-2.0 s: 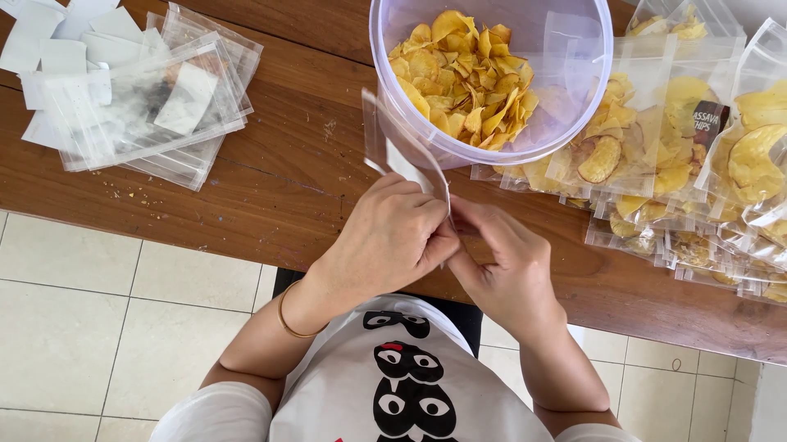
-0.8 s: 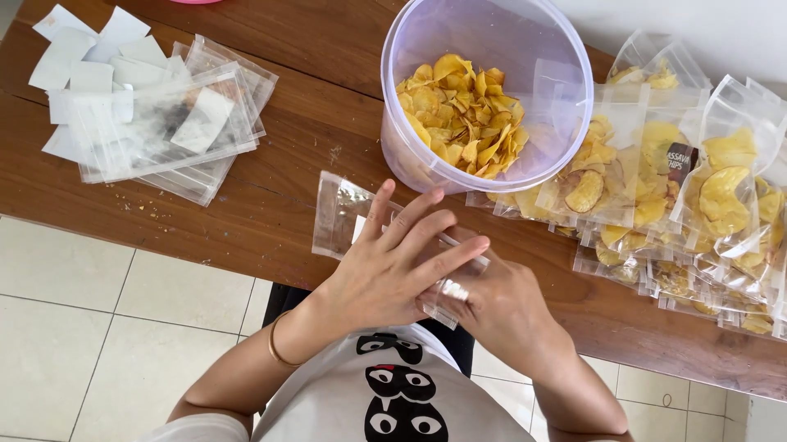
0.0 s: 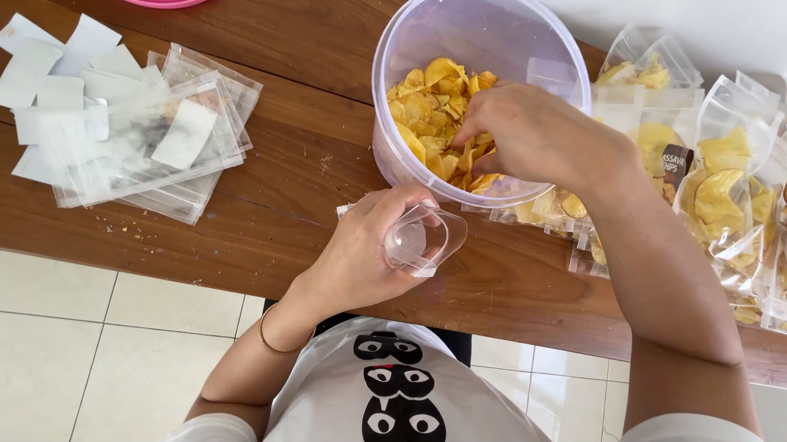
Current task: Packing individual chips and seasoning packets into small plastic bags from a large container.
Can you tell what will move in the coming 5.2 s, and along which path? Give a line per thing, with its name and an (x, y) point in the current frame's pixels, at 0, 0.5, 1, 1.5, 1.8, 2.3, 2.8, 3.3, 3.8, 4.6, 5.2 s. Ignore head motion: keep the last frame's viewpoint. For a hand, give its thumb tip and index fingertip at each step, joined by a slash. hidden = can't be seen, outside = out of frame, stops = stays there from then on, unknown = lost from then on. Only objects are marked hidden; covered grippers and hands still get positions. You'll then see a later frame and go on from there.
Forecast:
clear zip bag with cassava chips label: (416, 237) (419, 233) (420, 218) (455, 245) (436, 235) (427, 232) (436, 232) (421, 242) (418, 244) (443, 182) (471, 167)
pinch of yellow cassava chips: hidden hidden (521, 171) (487, 246) hidden hidden hidden hidden hidden hidden hidden
yellow cassava chip: hidden hidden hidden hidden hidden (492, 129) (504, 206) hidden hidden hidden hidden
bunch of yellow cassava chips: hidden hidden hidden hidden hidden hidden hidden hidden (480, 129) (539, 96) (496, 166)
left hand: (439, 245)/(434, 211) (445, 247)/(437, 203) (476, 239)/(443, 173) (497, 286)/(487, 200) (469, 276)/(454, 191) (458, 261)/(451, 193) (468, 260)/(453, 183) (450, 273)/(440, 211) (448, 273)/(436, 209) (474, 212)/(450, 123) (502, 213)/(479, 106)
right hand: (477, 178)/(455, 145) (479, 157)/(485, 158) (548, 168)/(541, 157) (509, 260)/(499, 223) (519, 129)/(511, 107) (508, 143)/(489, 132) (553, 209)/(540, 201) (491, 97)/(475, 88) (482, 145)/(471, 133) (554, 112)/(551, 89) (530, 169)/(537, 164)

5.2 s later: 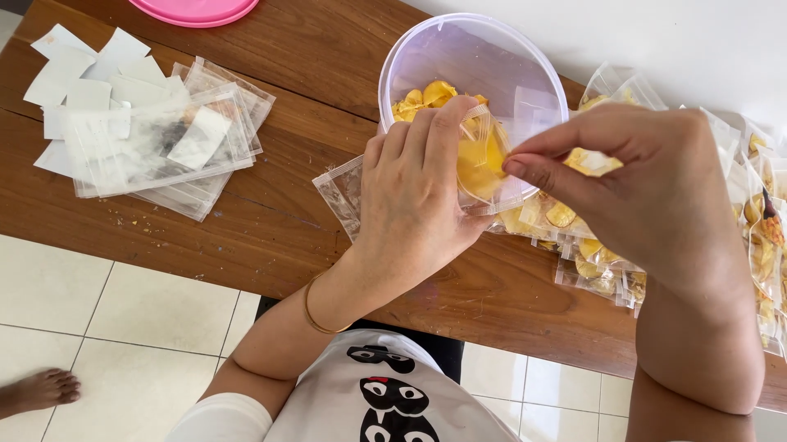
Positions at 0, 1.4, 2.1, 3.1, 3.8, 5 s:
clear zip bag with cassava chips label: (461, 166) (412, 221) (425, 222) (416, 223) (415, 221) (433, 233)
pinch of yellow cassava chips: hidden (461, 131) (492, 184) hidden hidden hidden
yellow cassava chip: hidden hidden hidden hidden (458, 126) (472, 239)
left hand: (488, 212)/(468, 109) (439, 235)/(418, 178) (449, 230)/(425, 174) (443, 231)/(419, 188) (440, 236)/(416, 187) (449, 232)/(442, 200)
right hand: (511, 162)/(517, 158) (452, 144)/(454, 141) (508, 194)/(501, 183) (445, 155)/(426, 116) (465, 141)/(466, 141) (476, 249)/(495, 261)

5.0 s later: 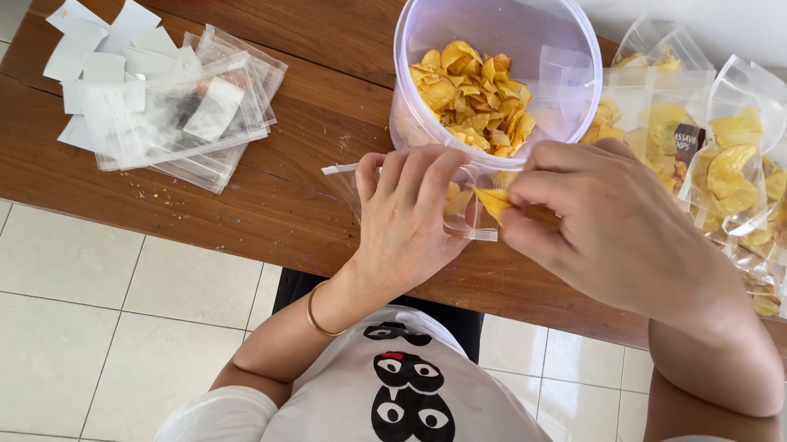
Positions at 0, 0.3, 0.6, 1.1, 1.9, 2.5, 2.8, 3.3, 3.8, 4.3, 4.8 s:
clear zip bag with cassava chips label: (453, 199) (451, 205) (444, 199) (452, 211) (481, 219) (491, 242) (616, 218) (705, 179) (785, 147) (785, 147) hidden
left hand: (470, 196)/(462, 160) (472, 204)/(474, 170) (507, 230)/(440, 155) (455, 183)/(466, 176) (475, 187)/(483, 187) (459, 193)/(474, 232) (591, 309)/(610, 210) (729, 202)/(729, 148) (755, 255)/outside (751, 253)/outside (430, 211)/(446, 230)
right hand: (499, 211)/(519, 225) (465, 217)/(482, 205) (497, 217)/(470, 193) (499, 172)/(502, 164) (494, 181)/(496, 185) (567, 222)/(509, 231) (694, 240)/(644, 226) (719, 276)/(742, 238) outside outside (523, 276)/(521, 268)

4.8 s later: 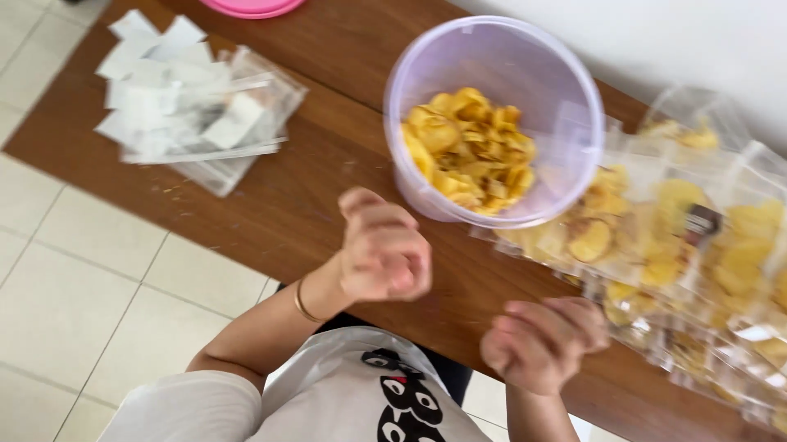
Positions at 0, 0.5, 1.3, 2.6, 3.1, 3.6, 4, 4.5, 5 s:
clear plain zip bag: hidden hidden (217, 110) (215, 106) (147, 86) (49, 141) (354, 212) (416, 270) (415, 242)
clear plain zip bag: hidden hidden hidden (267, 53) (259, 19) (273, 85) (280, 98) stops
left hand: (409, 253)/(403, 281) (283, 150)/(246, 107) (298, 164)/(245, 116) (206, 144)/(217, 131) (144, 172)/(145, 163) outside (232, 168)/(90, 157) (438, 313)/(395, 293) (441, 280)/(407, 282)
right hand: (498, 336)/(501, 326) (308, 133)/(299, 124) (310, 115)/(307, 97) (298, 49)/(295, 59) (310, 51)/(293, 41) (296, 118)/(289, 117) (422, 262)/(419, 256) (444, 302)/(448, 213) (437, 285)/(497, 202)

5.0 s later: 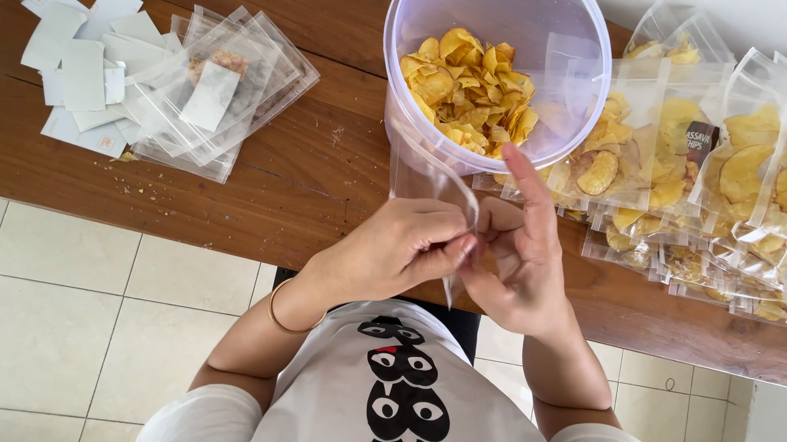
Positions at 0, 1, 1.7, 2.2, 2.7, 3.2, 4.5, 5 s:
clear plain zip bag: (437, 209) (387, 213) (367, 187) (390, 187) (394, 188) (398, 203) (401, 194) (403, 181)
large yellow cassava chip: hidden hidden hidden hidden (465, 167) (404, 196) hidden hidden
left hand: (471, 243)/(433, 252) (465, 229)/(430, 169) (405, 192)/(384, 154) (419, 202)/(408, 159) (437, 214)/(421, 154) (438, 240)/(423, 154) (434, 230)/(425, 168) (437, 209)/(421, 148)
right hand: (459, 250)/(513, 153) (444, 230)/(478, 240) (496, 87)/(505, 70) (443, 95)/(442, 85) (496, 150)/(506, 153) (434, 182)/(449, 191) (454, 98)/(441, 64) (483, 76)/(484, 78)

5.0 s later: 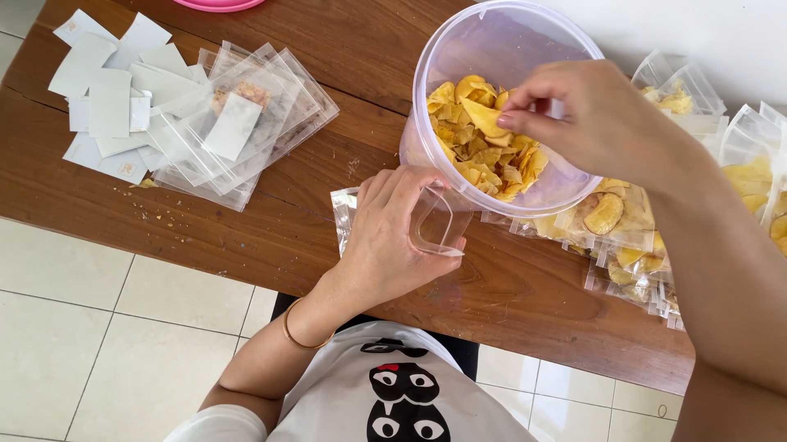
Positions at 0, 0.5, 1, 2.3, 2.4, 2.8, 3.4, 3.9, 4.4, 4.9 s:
curved yellow cassava chip: (486, 118) (459, 203) (428, 212) hidden hidden hidden hidden hidden hidden hidden
long yellow cassava chip: hidden hidden hidden hidden hidden hidden hidden (526, 144) (426, 220) hidden
left hand: (453, 247)/(443, 190) (477, 255)/(438, 190) (467, 237)/(423, 188) (464, 223)/(428, 186) (471, 237)/(442, 200) (460, 248)/(432, 197) (464, 245)/(437, 196) (471, 244)/(443, 187) (471, 252)/(436, 190) (471, 252)/(442, 199)
right hand: (501, 124)/(501, 125) (473, 223)/(485, 225) (532, 114)/(545, 129) (500, 260)/(528, 277) (482, 265)/(531, 279) (495, 87)/(511, 99) (480, 106)/(475, 86) (535, 116)/(543, 95) (510, 207)/(512, 217) (504, 150)/(503, 143)

